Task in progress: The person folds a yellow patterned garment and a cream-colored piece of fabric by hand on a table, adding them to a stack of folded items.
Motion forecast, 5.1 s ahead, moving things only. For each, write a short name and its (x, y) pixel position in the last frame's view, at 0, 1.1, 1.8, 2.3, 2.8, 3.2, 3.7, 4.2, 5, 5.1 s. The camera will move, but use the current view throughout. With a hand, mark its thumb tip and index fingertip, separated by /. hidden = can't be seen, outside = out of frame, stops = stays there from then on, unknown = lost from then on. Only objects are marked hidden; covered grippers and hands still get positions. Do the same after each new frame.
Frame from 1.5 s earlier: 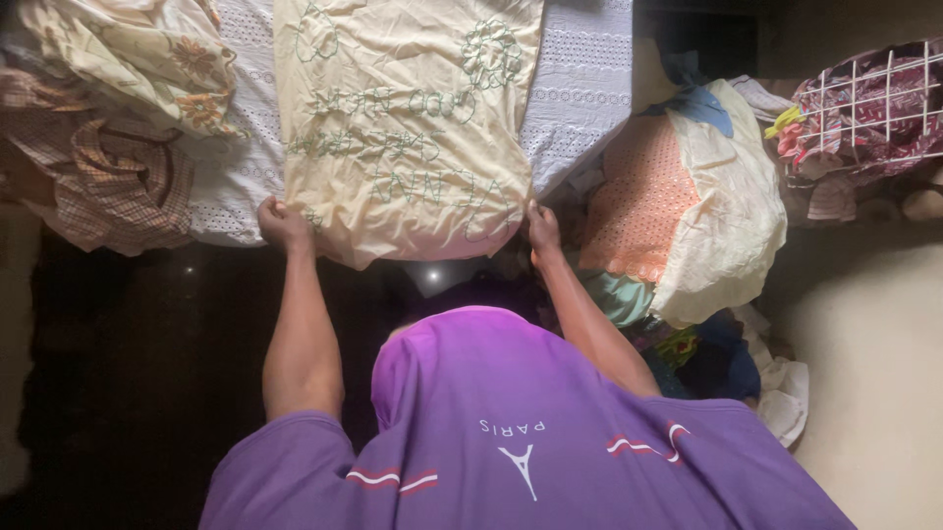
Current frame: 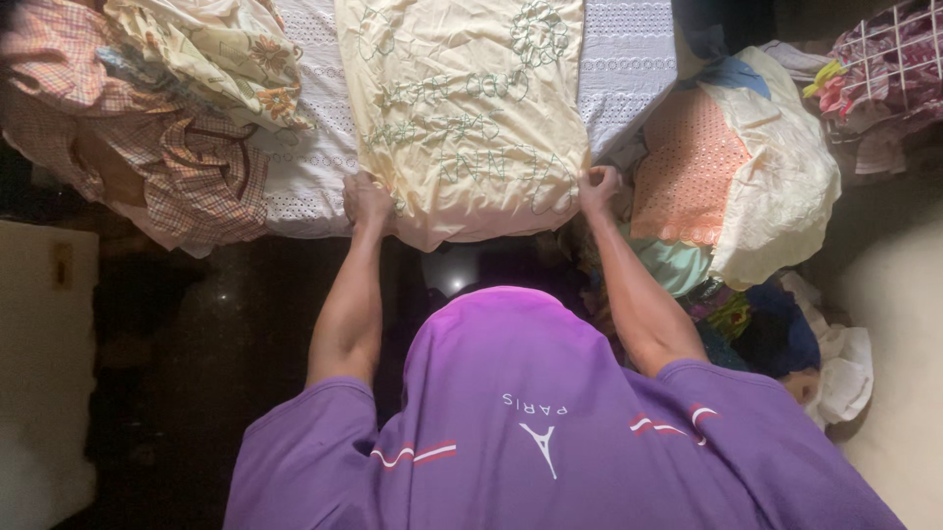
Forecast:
cream embroidered cloth: (464, 96) (449, 107) (462, 102) (461, 101) (458, 86) (464, 72) (468, 67) (478, 71) (462, 74) (457, 76)
left hand: (386, 187)/(372, 181) (345, 173)/(333, 181) (366, 222)/(348, 217) (390, 213)/(359, 185) (417, 188)/(385, 162) (375, 157)/(358, 149) (360, 73)/(342, 80) outside outside outside
right hand: (579, 168)/(591, 167) (489, 211)/(495, 177) (565, 176)/(588, 164) (564, 180)/(575, 161) (473, 140)/(460, 113) (448, 92)/(435, 65) (416, 114)/(381, 97) (393, 107)/(356, 92) outside outside

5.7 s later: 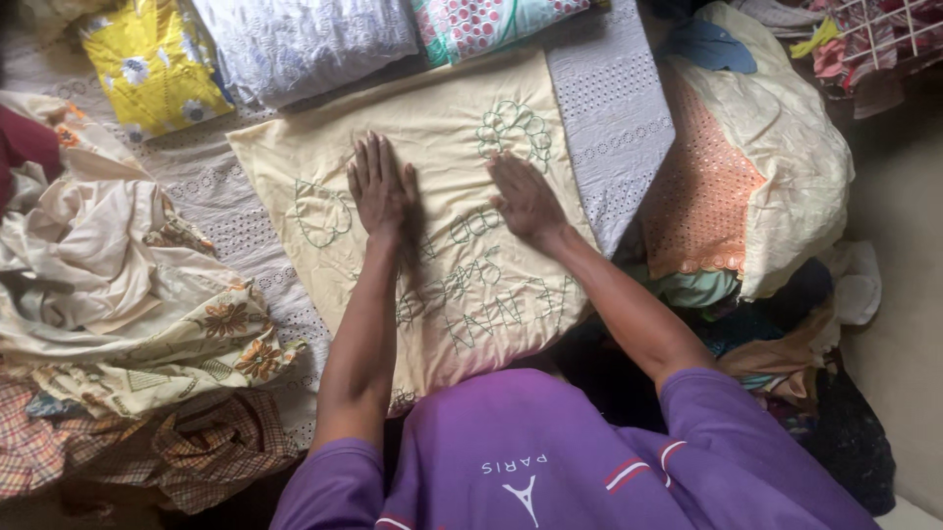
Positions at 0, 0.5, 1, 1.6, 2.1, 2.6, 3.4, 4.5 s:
cream embroidered cloth: (435, 228) (457, 231) (459, 189) (457, 202) (452, 232) (389, 273) stops
left hand: (408, 167)/(379, 138) (482, 138)/(476, 117) (601, 70)/(566, 53) (569, 67)/(554, 55) (538, 33)/(523, 45) (342, 86)/(341, 98) (261, 156)/(262, 158) (318, 271)/(320, 262)
right hand: (491, 193)/(490, 161) (603, 199)/(610, 186) (606, 223)/(610, 212) (603, 219)/(605, 202) (564, 225)/(565, 218) (396, 281)/(402, 275) (328, 312)/(333, 304) (340, 312)/(346, 307)

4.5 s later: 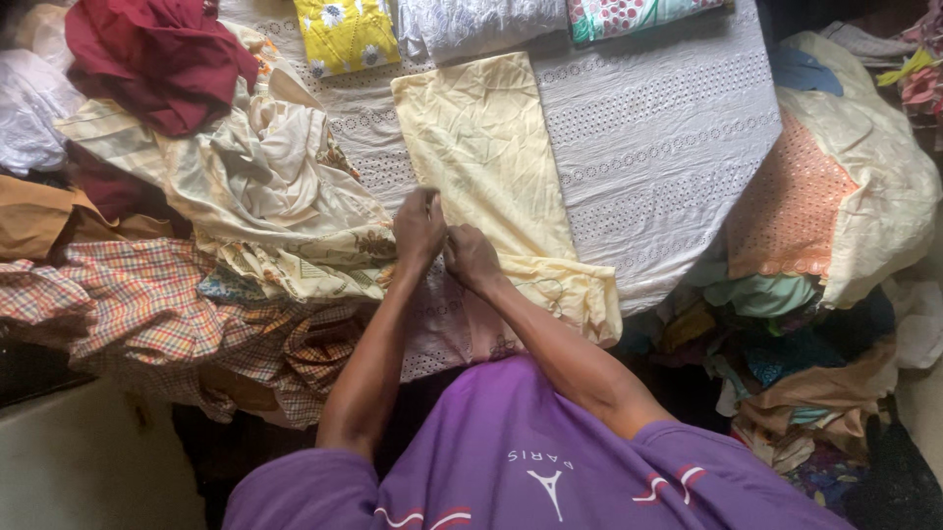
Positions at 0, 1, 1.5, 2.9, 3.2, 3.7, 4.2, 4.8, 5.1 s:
cream embroidered cloth: (494, 206) (474, 240) (492, 245) (479, 245) (481, 239) (478, 238) (490, 224) (486, 213) (490, 204)
left hand: (434, 201)/(434, 196) (421, 265)/(426, 232) (431, 254)/(430, 218) (453, 339)/(449, 329) (462, 346)/(458, 338) (470, 355)/(465, 351) (494, 316)/(486, 293) (498, 303)/(462, 287) (503, 293)/(465, 280)
right hand: (446, 242)/(450, 240) (505, 314)/(507, 297) (497, 384)/(495, 348) (550, 346)/(551, 348) (554, 345)/(551, 350) (555, 340)/(557, 332) (518, 321)/(496, 303) (510, 192)/(494, 158) (512, 220)/(491, 201)

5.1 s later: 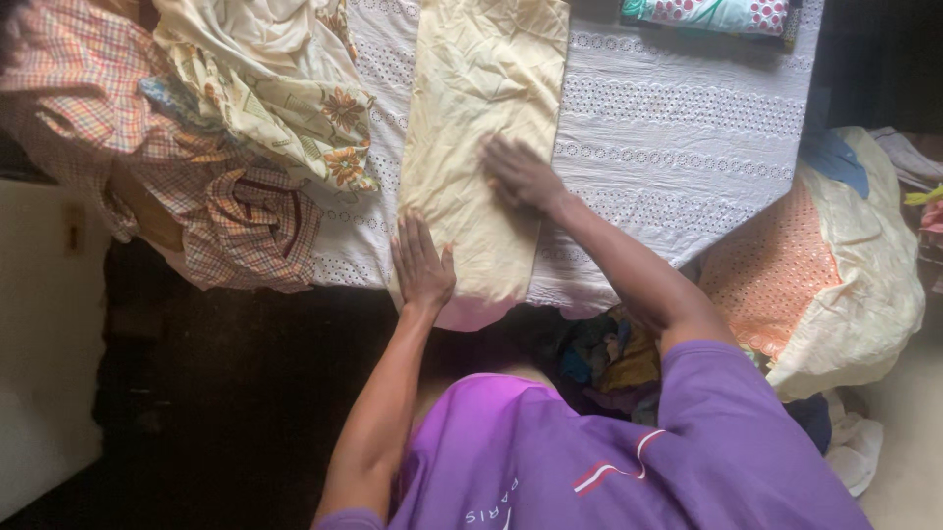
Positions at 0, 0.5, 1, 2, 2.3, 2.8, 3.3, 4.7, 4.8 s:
cream embroidered cloth: (474, 155) (473, 170) (476, 168) (471, 163) (481, 164) (472, 180) (461, 209) (450, 181) (451, 180)
left hand: (449, 248)/(416, 216) (450, 214)/(427, 176) (464, 131)/(453, 90) (445, 80)/(429, 42) (427, 170)/(413, 134) (394, 274)/(386, 252) (385, 303)/(377, 297) (383, 228)/(392, 233) (391, 239)/(391, 249)
right hand: (490, 182)/(478, 153) (511, 122)/(521, 86) (479, 141)/(470, 107) (531, 57)/(550, 15) (544, 139)/(560, 121) (527, 258)/(530, 250) (510, 320)/(509, 313) (511, 255)/(499, 251) (503, 253)/(501, 246)

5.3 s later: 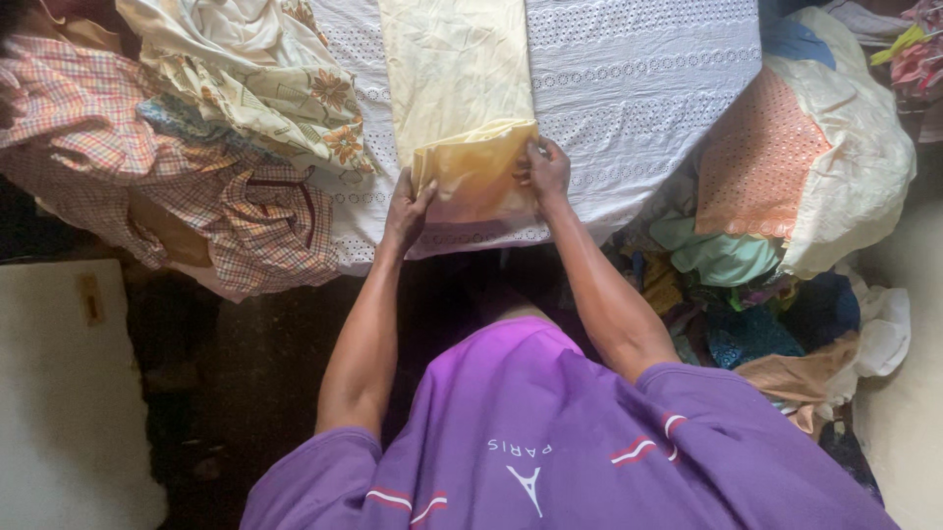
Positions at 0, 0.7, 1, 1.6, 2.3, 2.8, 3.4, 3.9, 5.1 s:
cream embroidered cloth: (461, 96) (457, 80) (456, 81) (457, 100) (476, 88) (478, 94) (480, 136) (471, 112) (469, 91)
left hand: (436, 185)/(430, 169) (439, 171)/(433, 155) (458, 169)/(446, 134) (456, 170)/(424, 137) (425, 204)/(411, 204) (436, 206)/(427, 212) (438, 243)/(432, 241) (414, 151)/(426, 153) (462, 137)/(462, 118)
right hand: (530, 144)/(529, 141) (519, 150)/(515, 141) (468, 165)/(461, 139) (527, 166)/(546, 128) (536, 195)/(545, 172) (546, 196)/(562, 193) (562, 237)/(561, 228) (571, 133)/(554, 143) (503, 125)/(490, 113)

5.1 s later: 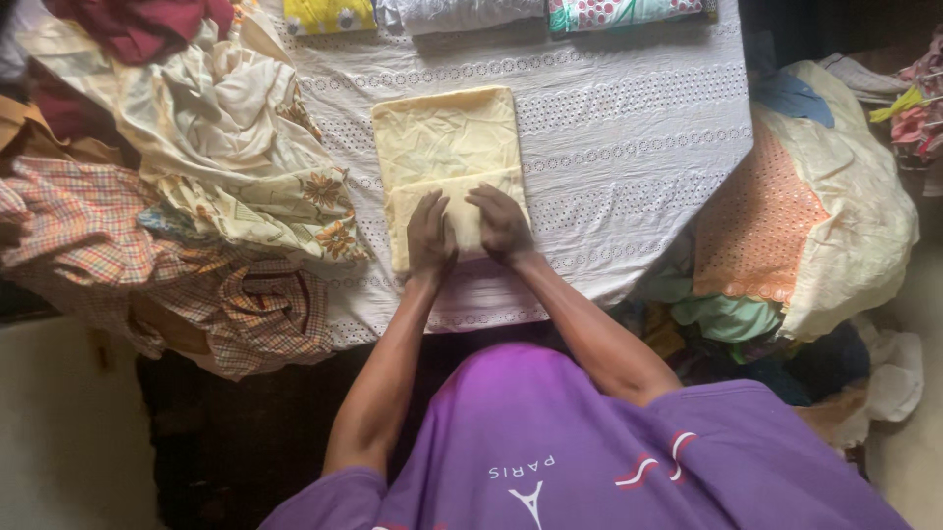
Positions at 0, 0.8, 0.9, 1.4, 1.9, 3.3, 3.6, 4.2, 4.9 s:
cream embroidered cloth: (451, 177) (449, 167) (449, 169) (455, 168) (462, 175) (485, 254) (483, 229) (474, 204) (467, 195)
left hand: (446, 217)/(446, 200) (459, 206)/(427, 174) (458, 204)/(420, 176) (434, 215)/(397, 186) (416, 235)/(388, 210) (427, 293)/(430, 274) (408, 227)/(416, 226) (429, 188)/(408, 165) (464, 189)/(449, 156)
right hand: (484, 209)/(472, 198) (461, 202)/(465, 168) (461, 204)/(472, 166) (484, 203)/(504, 159) (542, 220)/(541, 190) (572, 270)/(562, 264) (561, 225)/(555, 212) (515, 175)/(523, 155) (464, 184)/(466, 151)

